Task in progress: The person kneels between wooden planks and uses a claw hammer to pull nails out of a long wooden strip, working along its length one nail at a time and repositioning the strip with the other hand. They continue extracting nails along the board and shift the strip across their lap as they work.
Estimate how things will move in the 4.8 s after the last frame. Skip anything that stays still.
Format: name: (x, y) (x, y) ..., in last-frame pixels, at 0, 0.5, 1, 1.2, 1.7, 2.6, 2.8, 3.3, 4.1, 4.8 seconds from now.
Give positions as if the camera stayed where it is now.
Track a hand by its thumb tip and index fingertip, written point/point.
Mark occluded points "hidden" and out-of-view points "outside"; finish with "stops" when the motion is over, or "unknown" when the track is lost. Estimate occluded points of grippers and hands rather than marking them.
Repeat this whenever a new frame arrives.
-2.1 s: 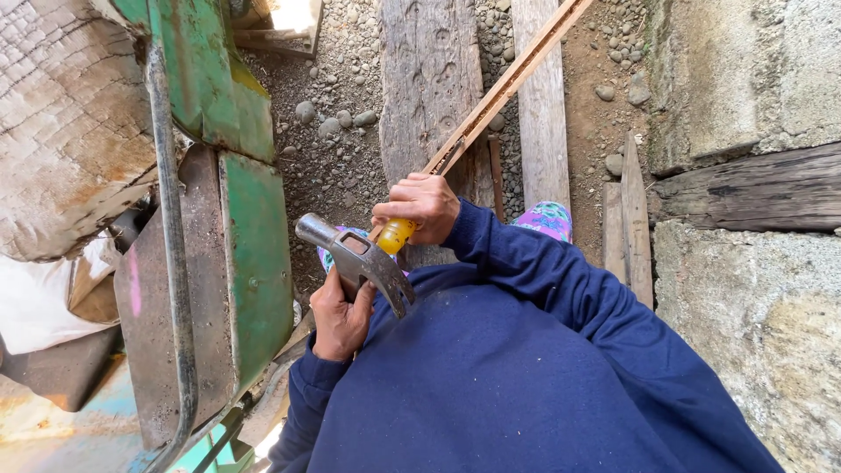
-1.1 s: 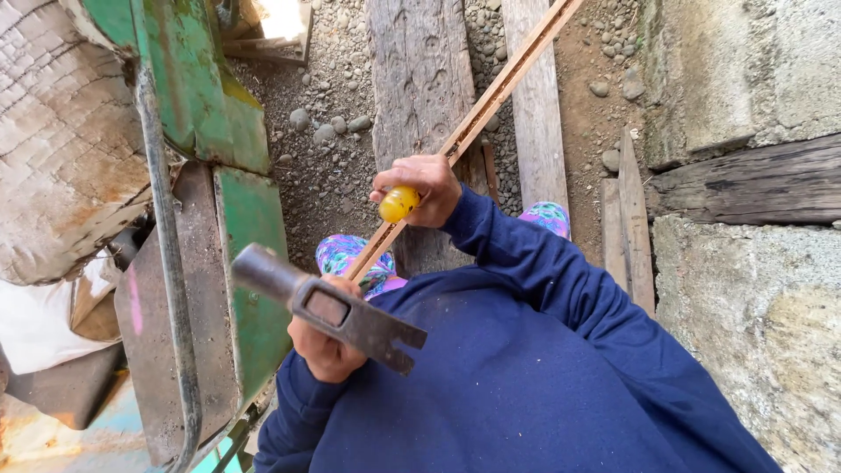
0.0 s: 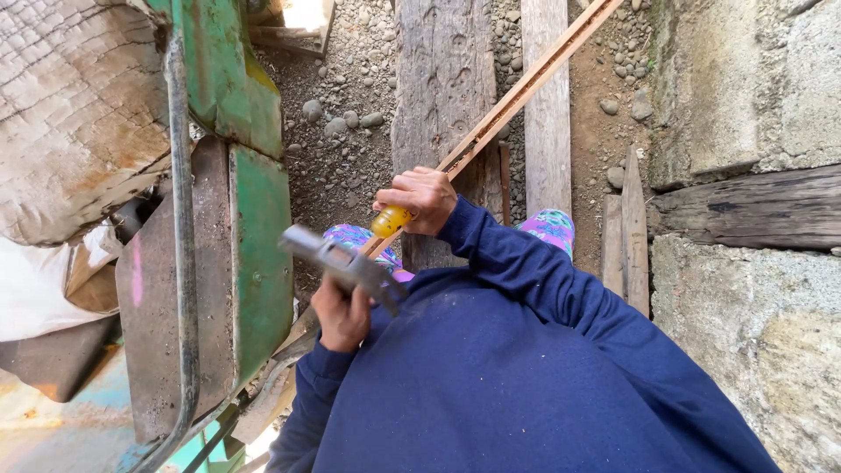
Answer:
claw hammer: (342, 265) (361, 259) (370, 264) (362, 267) (359, 264) (342, 270) (331, 286) (351, 264) (344, 251) (352, 254)
yellow-handled chisel: (399, 214) (394, 216) (388, 220) (385, 220) (383, 218) (395, 218) (397, 217) (398, 213) (410, 209) (408, 225)
left hand: (358, 280)/(354, 268) (375, 276)/(367, 265) (382, 281)/(367, 288) (374, 283)/(362, 295) (373, 278)/(362, 293) (357, 284)/(353, 284) (347, 294)/(343, 282) (366, 282)/(355, 261) (356, 261)/(359, 271) (363, 263)/(362, 276)
right hand: (390, 215)/(379, 201) (387, 222)/(382, 206) (386, 225)/(381, 212) (380, 223)/(379, 214) (382, 223)/(373, 211) (386, 231)/(390, 213) (392, 219)/(389, 209) (397, 218)/(396, 206) (392, 204)/(405, 200) (386, 220)/(402, 218)

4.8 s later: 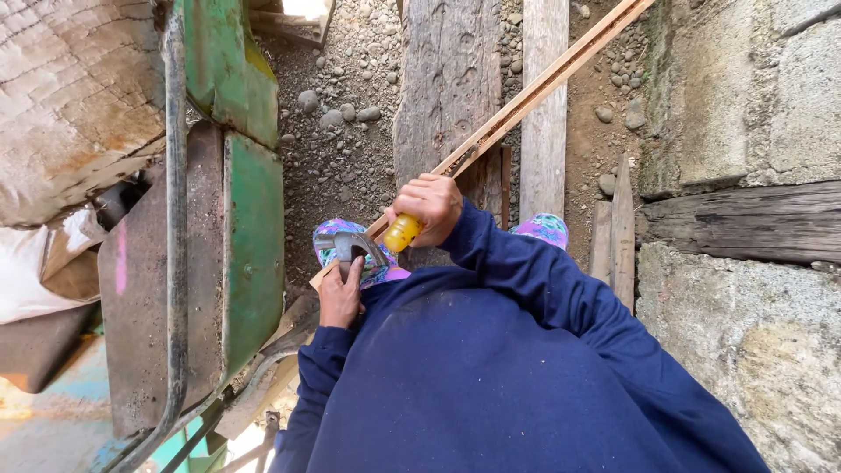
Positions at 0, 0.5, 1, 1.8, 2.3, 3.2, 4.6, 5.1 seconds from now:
claw hammer: (348, 248) (350, 246) (364, 240) (395, 227) (375, 245) (396, 253) (333, 236) (330, 236)
yellow-handled chisel: (411, 221) (436, 192) (442, 179) (430, 190) (415, 209) (425, 225) (632, 93) (556, 112)
long grooved wooden strip: (493, 130) (491, 133) (512, 122) (512, 122) (512, 122) (494, 126) (497, 119) (493, 124)
left hand: (360, 258)/(358, 271) (362, 259)/(358, 276) (383, 261)/(383, 243) (409, 254)/(397, 243) (389, 266)/(376, 245) (403, 275)/(384, 249) (357, 260)/(331, 260) (351, 254)/(331, 256)
right hand: (388, 215)/(405, 214) (411, 175)/(427, 182) (417, 163)/(435, 166) (409, 199)/(424, 183) (408, 219)/(413, 201) (412, 217)/(414, 209) (614, 69)/(630, 68) (533, 94)/(544, 92)

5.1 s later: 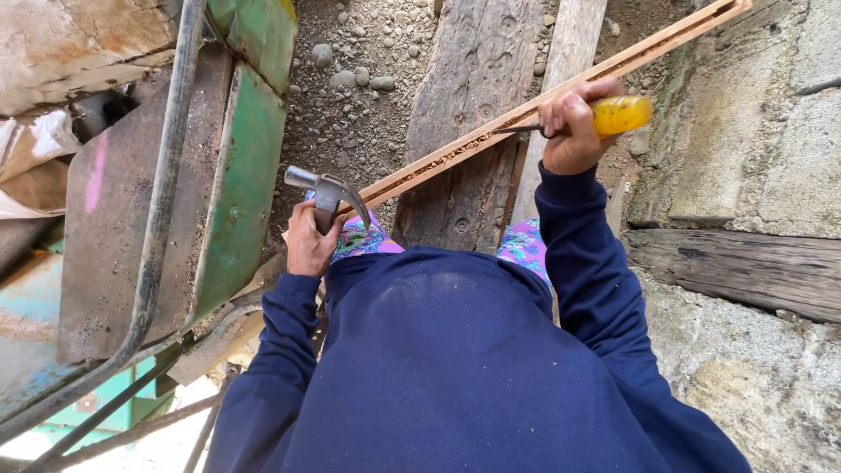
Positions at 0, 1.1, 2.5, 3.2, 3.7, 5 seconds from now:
claw hammer: (327, 196) (336, 201) (357, 218) stops
yellow-handled chisel: (591, 120) (575, 113) (578, 160) (488, 184) (477, 126) outside
long grooved wooden strip: (516, 120) (514, 119) (511, 123) (520, 120) (495, 113) (552, 11)
left hand: (346, 219)/(324, 217) (352, 223)/(331, 219) (365, 244)/(346, 230) (362, 241)/(346, 230) (365, 230)/(347, 219) (369, 231)/(361, 242)
right hand: (574, 96)/(585, 96) (549, 90)/(561, 95) (576, 130)/(569, 140) (465, 180)/(485, 177) (451, 128)/(497, 129) (540, 7)/outside

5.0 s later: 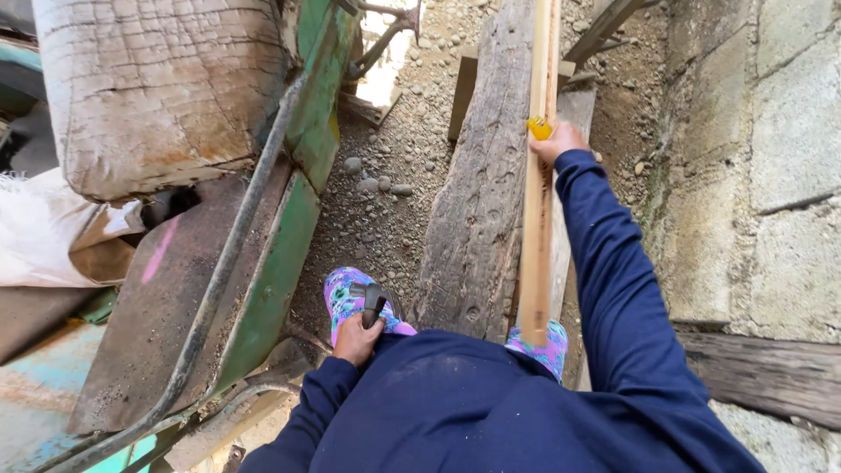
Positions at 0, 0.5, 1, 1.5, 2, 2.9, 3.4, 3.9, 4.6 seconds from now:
claw hammer: (372, 302) (368, 304) (357, 325) (367, 329) (379, 312) (377, 316) (376, 315) (328, 346) (332, 292)
yellow-handled chisel: (543, 130) (561, 240) (562, 252) (542, 279) (523, 295) (427, 325) (417, 324) (427, 308) (417, 292)
long grooved wooden strip: (541, 145) (494, 181) (538, 247) (514, 274) (517, 274) (521, 271) (526, 270) (536, 263) (536, 263)
left hand: (384, 319)/(375, 329) (379, 323)/(370, 337) (367, 344)/(359, 353) (376, 351)/(361, 359) (387, 332)/(375, 338) (387, 339)/(376, 337) (385, 343)/(376, 340) (356, 365)/(350, 354) (348, 309)/(344, 310)
right hand: (532, 144)/(550, 137) (548, 248)/(550, 217) (558, 257)/(537, 236) (533, 284)/(514, 265) (499, 295)/(492, 273) (426, 339)/(399, 311) (408, 334)/(394, 311) (421, 310)/(412, 290) (406, 300)/(401, 275)

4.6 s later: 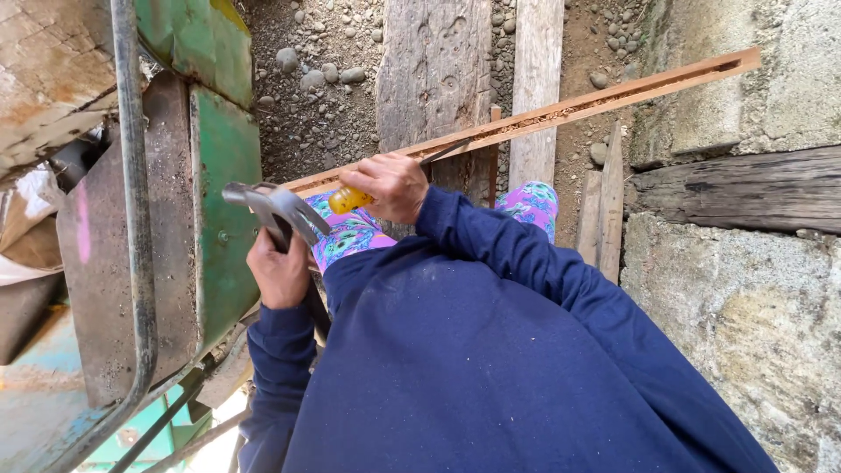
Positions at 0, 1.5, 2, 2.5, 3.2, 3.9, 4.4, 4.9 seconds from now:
claw hammer: (276, 213) (258, 211) (306, 224) (290, 243) (342, 248) (327, 246) (334, 245) (325, 238)
yellow-handled chisel: (368, 191) (349, 203) (358, 197) (359, 201) (374, 209) (536, 59) (515, 80) (439, 148)
left hand: (299, 226)/(297, 228) (282, 223)/(277, 228) (304, 251)/(307, 241) (306, 260)/(301, 252) (353, 262)/(339, 264) (341, 260)/(333, 260) (349, 261)/(332, 274) (339, 258)/(330, 260)
right hand: (361, 201)/(342, 175) (349, 215)/(344, 194) (352, 213)/(352, 190) (350, 198)/(359, 192) (363, 206)/(364, 198) (502, 47)/(514, 50) (480, 76)/(491, 72) (404, 144)/(422, 146)

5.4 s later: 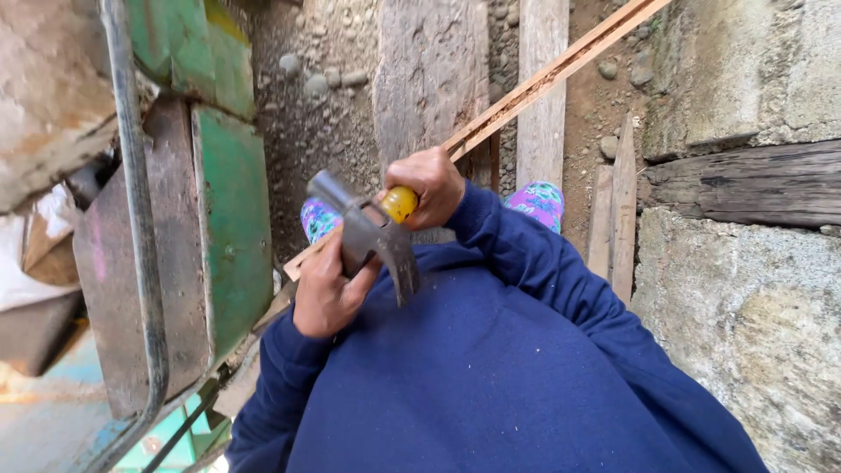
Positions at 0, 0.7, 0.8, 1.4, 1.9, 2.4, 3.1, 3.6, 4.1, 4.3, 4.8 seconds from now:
claw hammer: (365, 236) (318, 262) (302, 281) (317, 281) (342, 249) (330, 251) (327, 237) (325, 228) (329, 227) (330, 227) (319, 224)
yellow-handled chisel: (406, 197) (387, 204) (385, 205) (385, 207) (384, 199) (377, 170) (385, 195) (549, 80) (584, 62) (576, 63) (573, 65)
long grooved wooden strip: (491, 120) (491, 120) (491, 120) (491, 120) (491, 120) (526, 98) (497, 104) (484, 119) (486, 116) (486, 116) (493, 115)
left hand: (380, 256)/(367, 217) (349, 272)/(334, 257) (338, 277)/(324, 271) (331, 295)/(319, 282) (357, 262)/(349, 256) (349, 261)/(336, 255) (346, 253)/(335, 248) (344, 237)/(330, 245) (348, 240)/(333, 243) (348, 240)/(332, 245) (337, 234)/(322, 241)
right hand: (379, 201)/(394, 188) (382, 216)/(378, 196) (379, 214)/(378, 196) (380, 211)/(380, 196) (384, 203)/(378, 191) (375, 178)/(370, 160) (376, 200)/(379, 186) (522, 72)/(522, 68) (560, 45)/(571, 43) (546, 48)/(554, 49) (538, 55)/(549, 55)

